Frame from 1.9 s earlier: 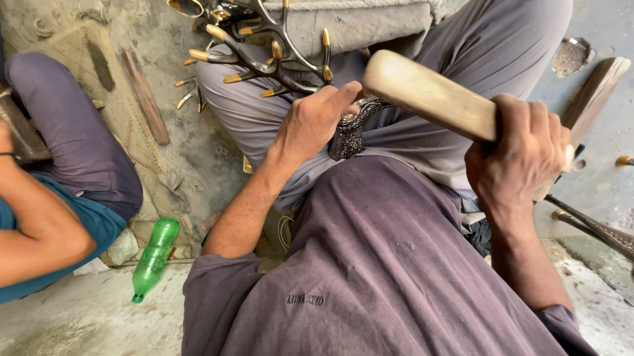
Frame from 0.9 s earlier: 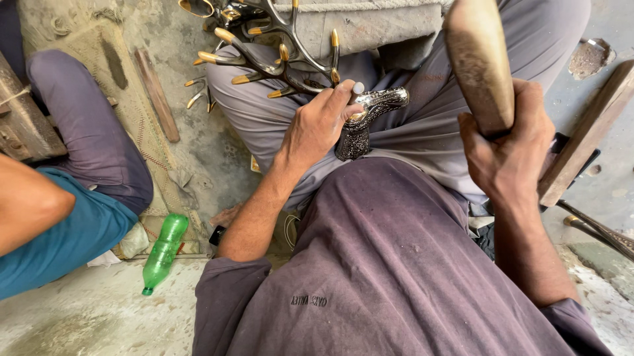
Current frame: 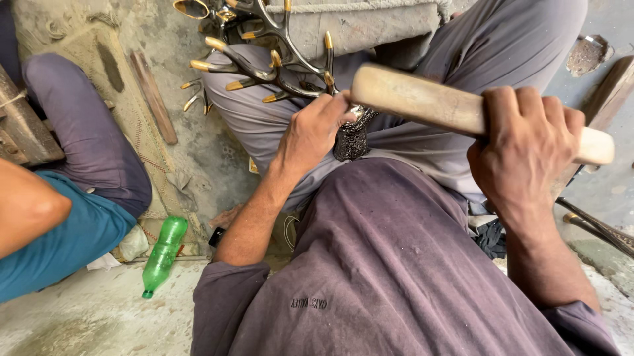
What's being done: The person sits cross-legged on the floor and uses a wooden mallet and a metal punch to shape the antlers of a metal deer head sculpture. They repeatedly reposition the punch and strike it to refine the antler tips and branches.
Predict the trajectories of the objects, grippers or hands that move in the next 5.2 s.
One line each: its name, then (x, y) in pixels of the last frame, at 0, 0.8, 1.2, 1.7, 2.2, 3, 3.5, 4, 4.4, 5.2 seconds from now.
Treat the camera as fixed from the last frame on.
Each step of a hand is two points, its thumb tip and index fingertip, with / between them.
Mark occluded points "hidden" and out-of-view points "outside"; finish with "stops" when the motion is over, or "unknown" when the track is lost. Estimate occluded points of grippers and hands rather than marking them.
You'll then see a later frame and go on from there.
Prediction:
wooden mallet: (477, 115) (377, 67) (463, 92) (370, 184) (326, 153) outside outside outside outside outside
metal punch: hidden (271, 150) (266, 131) (318, 126) (271, 108) outside outside outside outside outside
engraved metal deer head with antlers: (353, 114) (320, 109) (351, 138) (375, 165) (317, 141) (330, 117) stops
left hand: (354, 116)/(350, 93) (289, 148)/(279, 139) (283, 145)/(278, 128) (329, 146)/(322, 132) (280, 126)/(272, 115) outside outside outside outside outside
right hand: (499, 118)/(496, 112) (378, 122)/(383, 100) (412, 174)/(420, 141) (377, 236)/(392, 203) (348, 194)/(336, 156) (429, 66)/(465, 24) outside outside outside outside

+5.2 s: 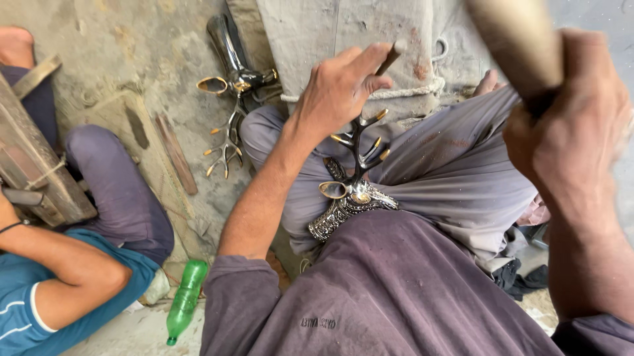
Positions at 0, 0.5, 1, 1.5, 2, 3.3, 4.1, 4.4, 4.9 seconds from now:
wooden mallet: (523, 64) (523, 86) (520, 83) (505, 67) (509, 66) (494, 89) (438, 78) (478, 84) (483, 64)
metal punch: (388, 60) (384, 72) (366, 72) (372, 79) (371, 81) (375, 94) (349, 96) (365, 96) (347, 98)
left hand: (394, 80)/(389, 49) (384, 84)/(396, 54) (380, 89)/(368, 63) (380, 96)/(377, 65) (380, 99)/(374, 70) (367, 110)/(373, 86) (362, 109)/(347, 92) (372, 113)/(364, 92) (363, 112)/(347, 96)
right hand: (552, 100)/(549, 70) (544, 103)/(542, 89) (526, 115)/(547, 70) (508, 79)/(507, 28) (511, 98)/(528, 51) (513, 111)/(495, 68) (505, 99)/(487, 69) (509, 104)/(486, 73) (494, 82)/(471, 59)

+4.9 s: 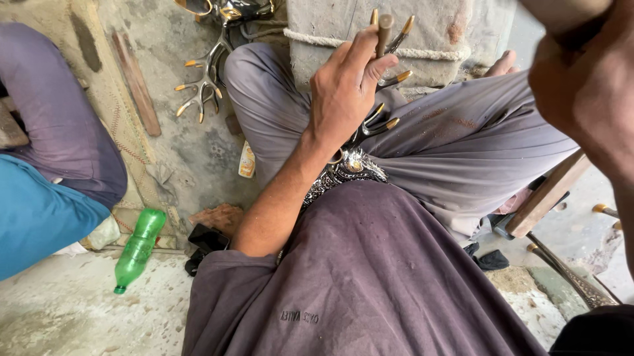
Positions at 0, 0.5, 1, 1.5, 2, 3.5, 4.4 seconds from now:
wooden mallet: (575, 20) (572, 23) (511, 54) (501, 59) (492, 118) (506, 124) (497, 93)
metal punch: (382, 36) (385, 49) (373, 52) (379, 67) (399, 66) (374, 78) (385, 83)
left hand: (397, 59)/(384, 33) (396, 67)/(387, 36) (389, 70)/(377, 50) (394, 80)/(381, 58) (387, 84)/(406, 59) (389, 89)/(377, 73) (393, 93)/(384, 67)
right hand: (576, 47)/(566, 8) (577, 56)/(577, 10) (564, 71)/(565, 28) (565, 103)/(577, 66) (493, 150)/(518, 139) (484, 152)/(520, 121) (547, 125)/(559, 73)

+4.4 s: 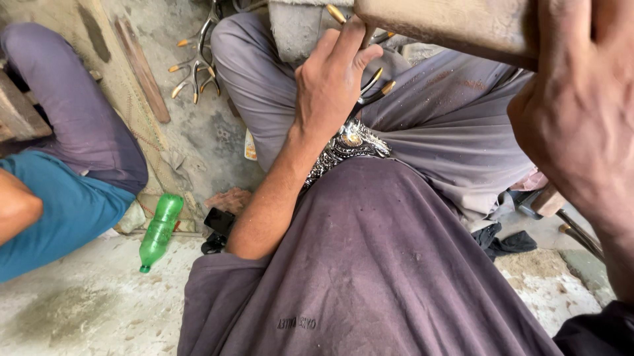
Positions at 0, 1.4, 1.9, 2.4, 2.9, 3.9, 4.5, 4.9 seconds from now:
wooden mallet: (495, 30) (575, 61) (546, 57) (476, 39) (517, 49) (583, 71) (502, 72) (492, 64)
metal punch: (367, 37) (375, 46) (343, 53) (355, 60) (358, 64) (357, 77) (349, 68) (349, 83)
left hand: (379, 48)/(362, 16) (378, 62)/(373, 31) (369, 62)/(351, 44) (373, 66)/(354, 52) (374, 76)/(361, 54) (374, 87)/(360, 70) (371, 78)/(360, 63) (371, 94)/(355, 78)
right hand: (564, 68)/outside (565, 104)/(569, 39) (544, 94)/(593, 32) (549, 67)/(538, 18) (550, 95)/(545, 55) (526, 95)/(558, 55) (558, 111)/(557, 82) (558, 105)/(551, 68)

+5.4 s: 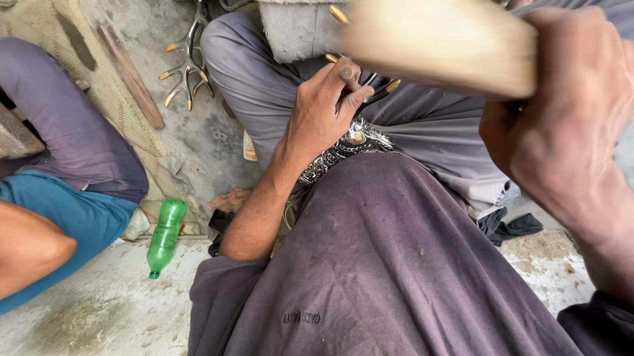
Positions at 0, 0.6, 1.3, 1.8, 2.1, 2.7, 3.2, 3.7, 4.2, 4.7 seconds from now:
wooden mallet: (471, 49) (525, 78) (509, 116) (495, 108) (498, 128) (476, 130) (479, 139) (492, 127) (556, 146) (485, 153)
metal punch: (350, 79) (365, 91) (395, 104) (369, 97) (373, 100) (380, 108) (375, 111) (372, 74) (420, 85) (425, 103)
left hand: (372, 92)/(357, 81) (379, 105)/(369, 82) (377, 105)/(391, 90) (376, 107)/(372, 89) (375, 110)/(372, 95) (372, 114)/(379, 99) (374, 122)/(375, 108) (388, 92)/(383, 70) (419, 103)/(430, 74) (406, 100)/(435, 88)
right hand: (538, 84)/(524, 61) (523, 108)/(549, 89) (503, 145)/(514, 123) (509, 144)/(523, 119) (511, 130)/(514, 116) (492, 146)/(493, 122) (485, 156)/(489, 131) (479, 171)/(512, 142) (496, 165)/(542, 155) (483, 172)/(519, 155)

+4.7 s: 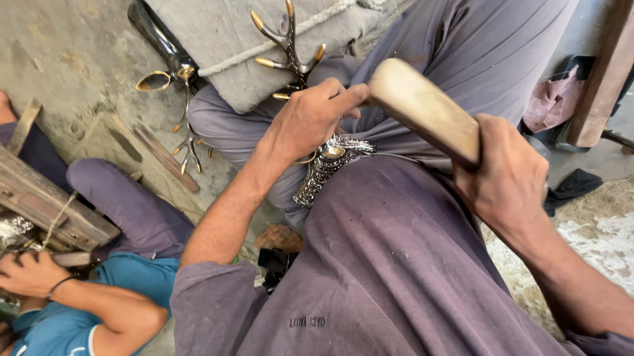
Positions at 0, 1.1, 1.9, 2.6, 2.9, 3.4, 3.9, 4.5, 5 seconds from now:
wooden mallet: (446, 127) (448, 137) (479, 39) (488, 47) (501, 50) (479, 69) (466, 50) (466, 58) outside
metal punch: (365, 101) (364, 117) (315, 22) (344, 24) (361, 34) (356, 34) (346, 32) (290, 26) (230, 104)
left hand: (348, 104)/(365, 85) (344, 118)/(363, 103) (329, 49)/(311, 6) (340, 47)/(340, 2) (343, 56)/(358, 18) (331, 54)/(346, 20) (336, 52)/(344, 15) (291, 46)/(293, 18) (251, 92)/(234, 95)
right hand: (454, 146)/(480, 118) (448, 153)/(474, 125) (451, 113)/(497, 59) (511, 65)/(520, 2) (481, 90)/(517, 35) (486, 94)/(511, 50) (476, 107)/(499, 49) (453, 125)/(483, 74) (450, 46)/outside

